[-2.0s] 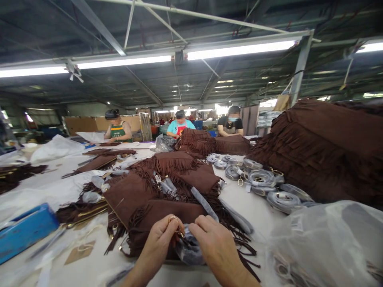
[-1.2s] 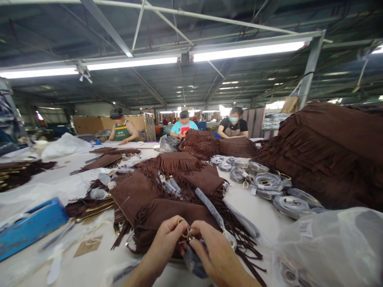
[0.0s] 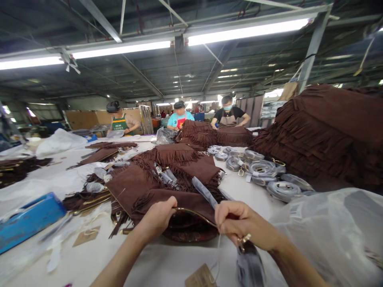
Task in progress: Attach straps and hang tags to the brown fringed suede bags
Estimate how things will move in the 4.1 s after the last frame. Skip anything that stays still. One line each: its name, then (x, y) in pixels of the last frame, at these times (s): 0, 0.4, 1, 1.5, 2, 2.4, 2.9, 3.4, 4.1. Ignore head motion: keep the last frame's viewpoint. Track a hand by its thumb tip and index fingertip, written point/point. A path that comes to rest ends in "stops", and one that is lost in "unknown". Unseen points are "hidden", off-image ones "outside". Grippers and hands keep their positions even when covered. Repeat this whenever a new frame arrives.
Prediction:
brown fringed suede bag: (180, 214) (178, 210) (174, 207) (175, 206) (172, 206) (171, 206) (178, 202) stops
coiled strap in grey wrapping: (250, 267) (253, 271) (220, 238) (220, 238) (220, 238) (220, 238) (210, 225) (202, 221) (203, 222)
brown cardboard hang tag with string: (201, 278) (203, 266) (201, 261) (201, 261) hidden hidden hidden hidden hidden
left hand: (172, 209)/(174, 213) (174, 202)/(176, 205) (197, 215)/(200, 221) (197, 210)/(201, 216) (197, 208)/(201, 215) (196, 212)/(197, 214) (196, 203)/(197, 208) (202, 207)/(200, 209) (201, 206)/(201, 212)
right hand: (218, 227)/(222, 229) (211, 236)/(215, 238) (215, 234)/(211, 237) (211, 220)/(207, 223) (208, 214)/(206, 217) (206, 213)/(202, 216) (210, 219)/(209, 217) (205, 206)/(204, 209) (203, 205)/(204, 210)

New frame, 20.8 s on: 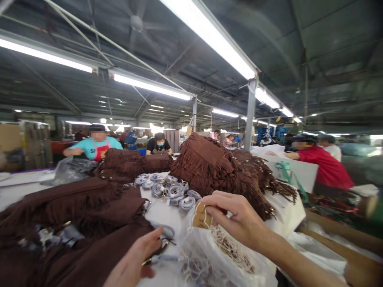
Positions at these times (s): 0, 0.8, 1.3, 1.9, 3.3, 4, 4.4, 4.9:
brown cardboard hang tag with string: (203, 217) outside outside hidden hidden hidden hidden hidden
right hand: (209, 208)/(199, 210) outside outside outside outside outside outside outside

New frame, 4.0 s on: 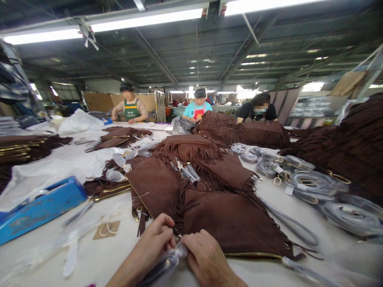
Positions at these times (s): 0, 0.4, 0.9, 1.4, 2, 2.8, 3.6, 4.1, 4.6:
coiled strap in grey wrapping: (163, 265) (167, 266) (172, 261) (173, 259) (173, 258) (174, 254) (140, 268) hidden hidden
left hand: (176, 235)/(177, 231) (175, 229)/(175, 238) (183, 221)/(182, 232) (185, 223)/(181, 228) (185, 225)/(179, 234) (186, 231)/(187, 234) (12, 256)/(32, 247) (88, 225)/(98, 222) (91, 225)/(99, 222)
right hand: (190, 245)/(184, 253) (191, 251)/(182, 245) (184, 227)/(183, 236) (185, 225)/(187, 234) (190, 225)/(193, 228) (191, 227)/(188, 229) unknown

